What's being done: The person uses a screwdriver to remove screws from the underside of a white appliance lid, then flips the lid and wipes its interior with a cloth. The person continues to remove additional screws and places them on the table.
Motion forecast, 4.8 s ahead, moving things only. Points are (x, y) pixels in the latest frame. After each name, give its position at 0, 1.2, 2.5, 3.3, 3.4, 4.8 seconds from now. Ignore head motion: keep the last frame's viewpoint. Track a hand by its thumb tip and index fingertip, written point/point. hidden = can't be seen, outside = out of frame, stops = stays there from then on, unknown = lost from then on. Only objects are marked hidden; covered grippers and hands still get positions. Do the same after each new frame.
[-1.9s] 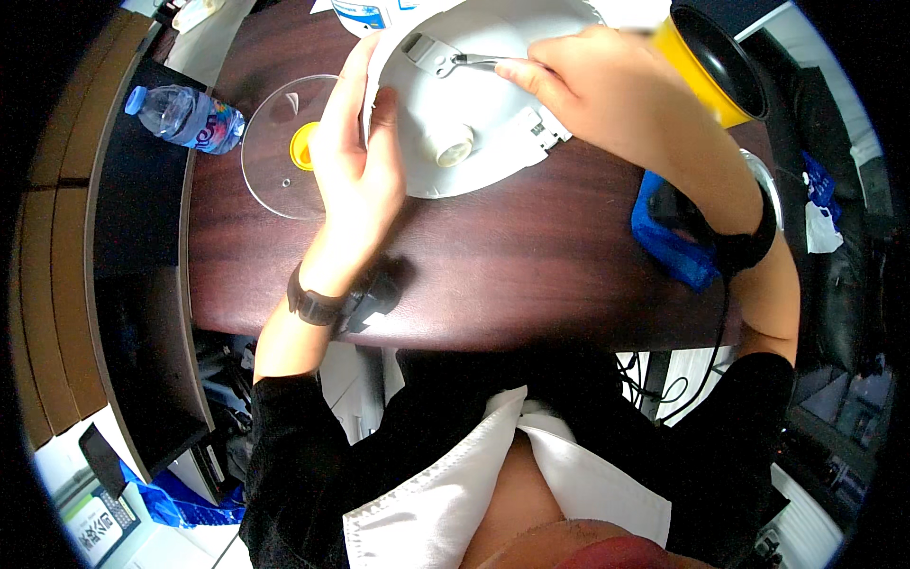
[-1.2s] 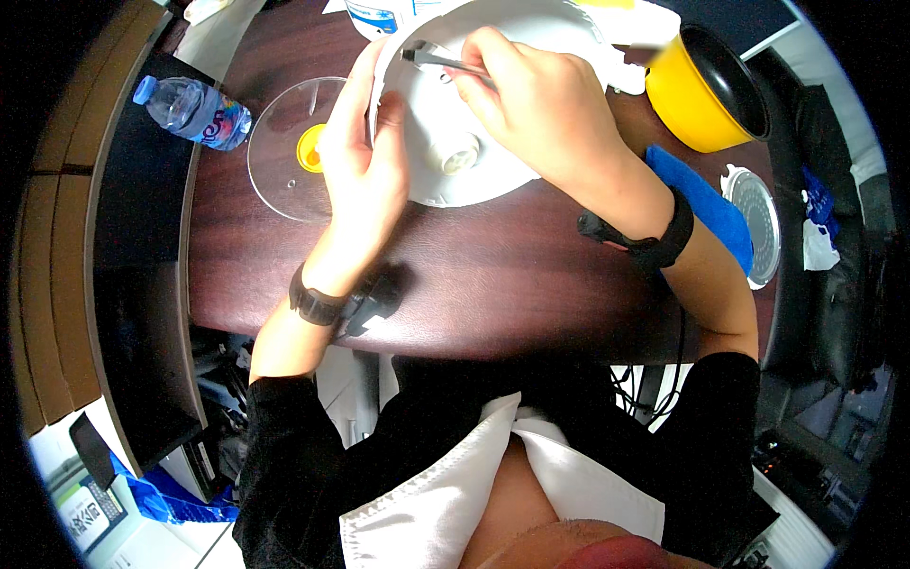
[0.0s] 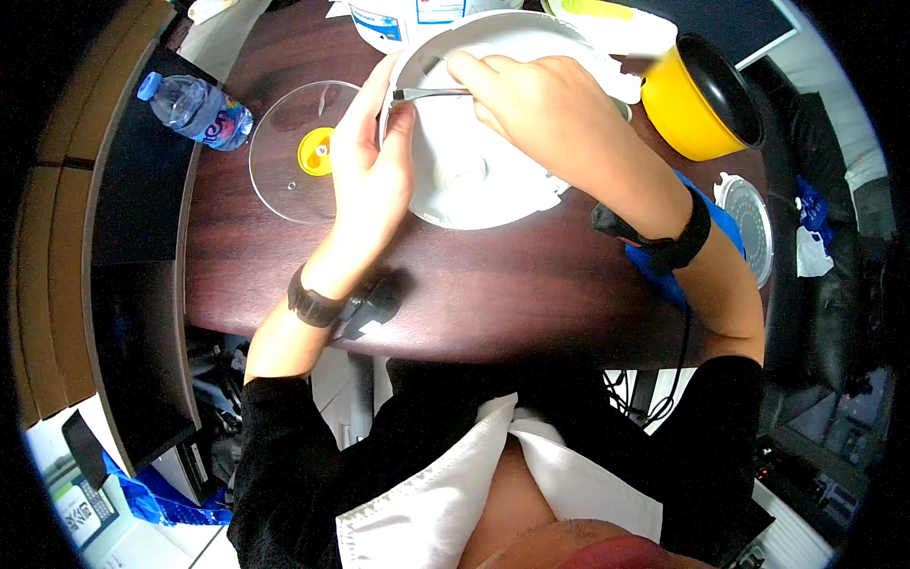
white round rice cooker lid: (472, 131) (489, 181) (422, 123) (443, 199) (446, 206) (454, 104)
grey-handled screwdriver: (462, 92) (665, 150) (621, 139) stops
left hand: (407, 110)/(400, 55) (425, 125)/(438, 94) (326, 82)/(333, 61) (353, 109)/(378, 76) (356, 111)/(383, 77) (436, 166)/(409, 115)
right hand: (477, 97)/(483, 81) (628, 102)/(635, 119) (631, 135)/(625, 120) (478, 129)/(430, 148) (481, 135)/(436, 157) (574, 60)/(523, 113)

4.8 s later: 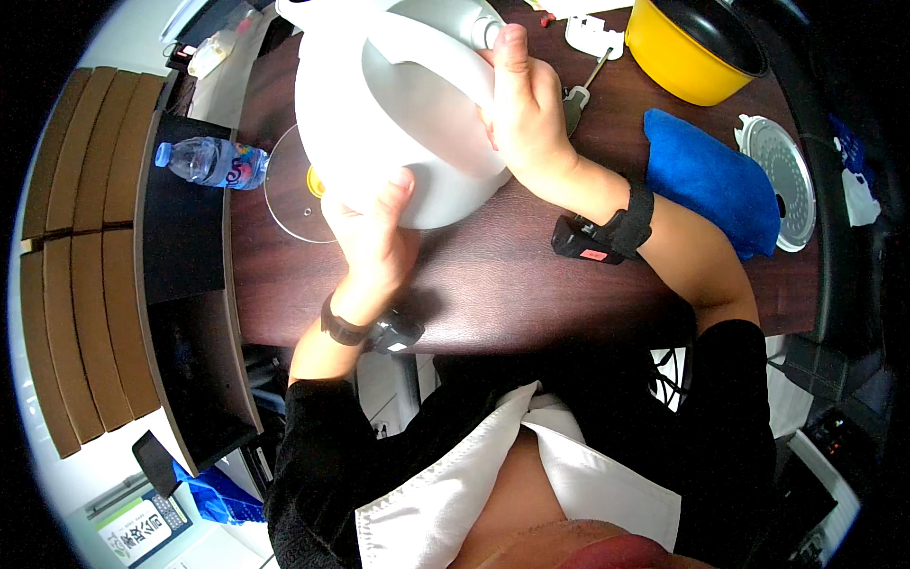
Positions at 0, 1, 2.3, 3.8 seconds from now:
white round rice cooker lid: (401, 114) (396, 100) (433, 122) (428, 128)
white curved lid handle: (444, 57) (503, 51) (586, 37) (566, 108)
left hand: (395, 176)/(371, 134) (340, 151)/(347, 108) (357, 139)/(374, 101) (363, 139)/(392, 101)
right hand: (498, 33)/(480, 100) outside/(481, 38) outside (500, 88)/(491, 77)

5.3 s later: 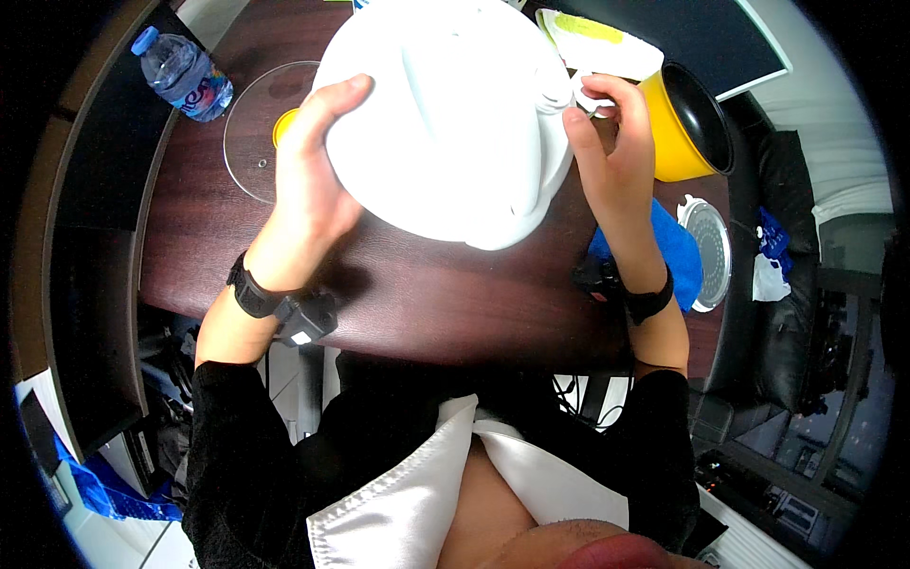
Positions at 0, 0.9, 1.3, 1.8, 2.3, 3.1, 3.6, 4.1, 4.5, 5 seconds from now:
white round rice cooker lid: (444, 121) (432, 102) (464, 83) (533, 103) (574, 194) (595, 216) (604, 223) (605, 220) (604, 218) (606, 232)
white curved lid handle: (512, 121) (484, 100) (492, 96) (540, 135) (533, 223) (529, 242) (520, 255) (526, 261) (527, 264) (518, 263)
left hand: (352, 82)/(390, 66) (322, 64)/(366, 51) (345, 58)/(386, 55) (401, 102)/(401, 82) (537, 224)/(511, 155) (543, 289)/(506, 239) (533, 311)/(507, 250) (542, 323)/(517, 255) (550, 326)/(511, 267) (529, 319)/(508, 253)
right hand: (566, 114)/(588, 82) (503, 141)/(548, 79) (563, 113)/(596, 73) (668, 94)/(633, 66) (622, 114)/(589, 99) (606, 183)/(594, 158) (609, 181)/(601, 155) (613, 178)/(603, 151) (603, 183)/(582, 160) (602, 186)/(598, 164)

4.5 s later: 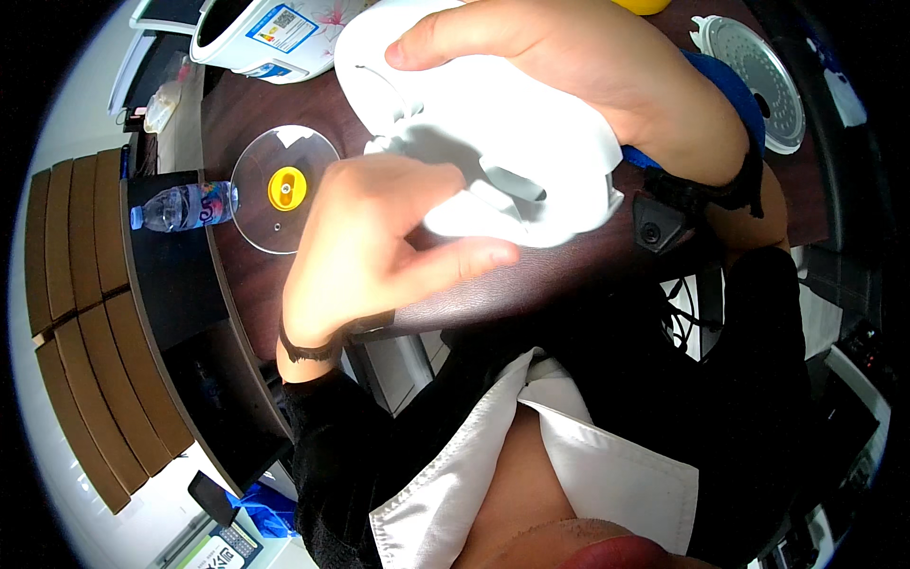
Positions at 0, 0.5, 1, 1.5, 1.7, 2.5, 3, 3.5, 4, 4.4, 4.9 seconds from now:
white round rice cooker lid: (486, 114) (497, 127) (377, 152) (430, 122) (426, 125) (399, 128) (366, 105) (383, 74) (374, 101) (370, 112) (406, 109)
white curved lid handle: (448, 211) (462, 207) (462, 202) (461, 200) (448, 201) (472, 213) (418, 201) (421, 216) (434, 212) (438, 218) (433, 232)
left hand: (508, 264)/(440, 220) (507, 257)/(446, 202) (509, 241)/(477, 192) (501, 230)/(450, 210) (503, 227)/(426, 234) (535, 243)/(430, 238) (548, 234)/(450, 232) (551, 278)/(443, 251) (554, 270)/(452, 234) (529, 266)/(417, 251) (537, 291)/(439, 257)
right hand: (440, 85)/(408, 83) (445, 88)/(417, 74) (376, 135)/(343, 149) (401, 50)/(372, 47) (399, 58)/(359, 52) (402, 44)/(346, 43) (497, 111)/(436, 49) outside (507, 39)/(455, 29) (451, 10)/(420, 35) (556, 6)/(483, 11)

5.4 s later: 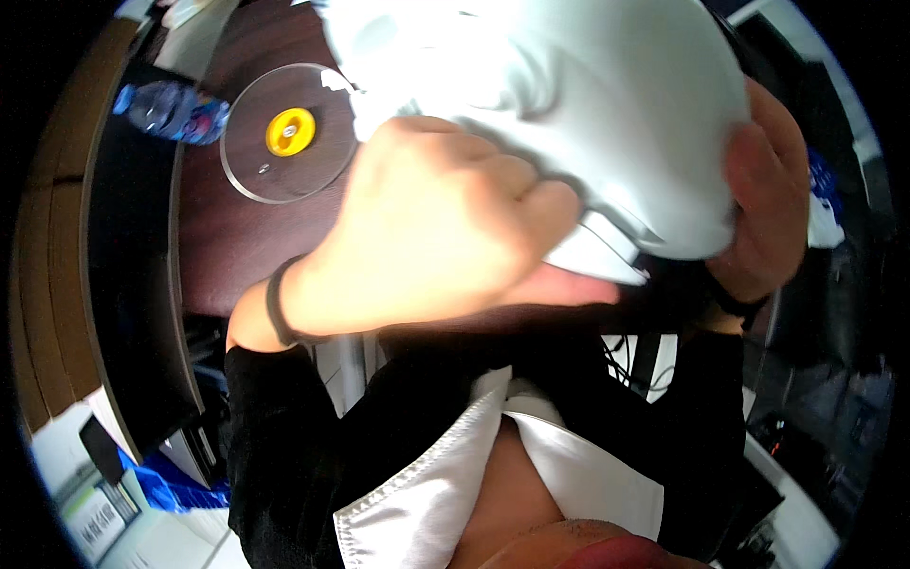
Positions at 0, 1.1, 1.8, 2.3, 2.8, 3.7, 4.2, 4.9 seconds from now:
white round rice cooker lid: (562, 100) (598, 120) (553, 91) (563, 97) (558, 117) (231, 135) (230, 191) (226, 173)
white curved lid handle: (491, 206) (499, 180) (506, 179) (525, 210) (479, 191) hidden hidden hidden
left hand: (566, 281)/(504, 221) (521, 215)/(462, 189) (564, 232)/(493, 192) (522, 248)/(458, 152) (439, 105)/(423, 135) (164, 177)/(282, 168) (165, 205)/(276, 166) (160, 195)/(271, 124)
right hand: (738, 139)/(646, 81) (683, 83)/(622, 129) (695, 86)/(619, 72) (684, 177)/(747, 101) (710, 169)/(706, 45) (441, 177)/(427, 204) (432, 189)/(425, 220) (428, 190)/(432, 225)

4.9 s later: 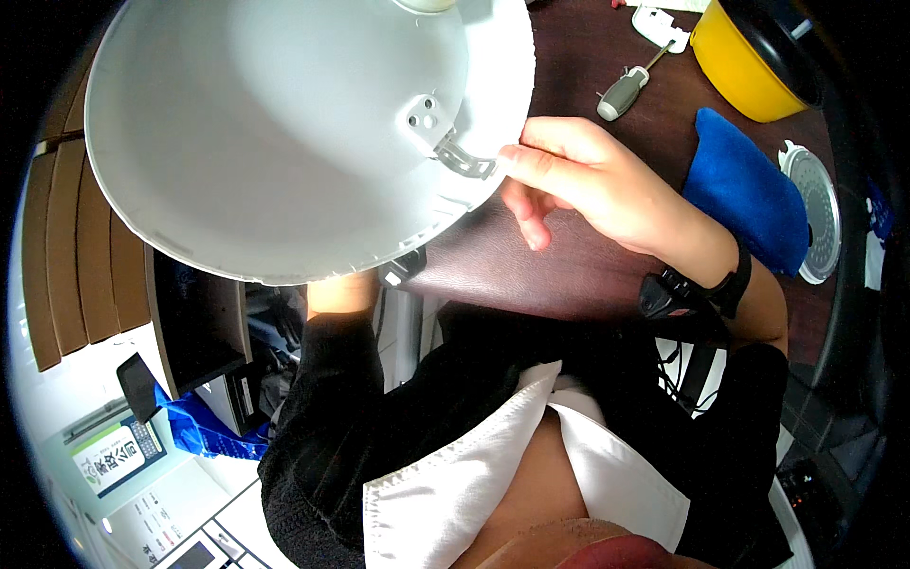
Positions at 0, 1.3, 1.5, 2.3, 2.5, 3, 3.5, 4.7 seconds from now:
white round rice cooker lid: (306, 121) (521, 105) (499, 117) (444, 70) (444, 67) (372, 56) (410, 39) (462, 74)
grey-handled screwdriver: (636, 78) (636, 78) (636, 78) (667, 127) (688, 137) (659, 111) stops
left hand: (238, 137)/(352, 83) (399, 86)/(435, 79) (397, 77)/(423, 78) (333, 44)/(357, 42) (337, 41)/(363, 40) (253, 70)/(278, 42) (271, 58)/(290, 37) (367, 46)/(383, 30)
right hand: (500, 157)/(502, 193) (624, 187)/(618, 203) (598, 204)/(596, 216) (652, 103)/(661, 103) (659, 101)/(667, 97) (568, 76)/(575, 63) (518, 90)/(514, 78) (476, 207)/(490, 193)

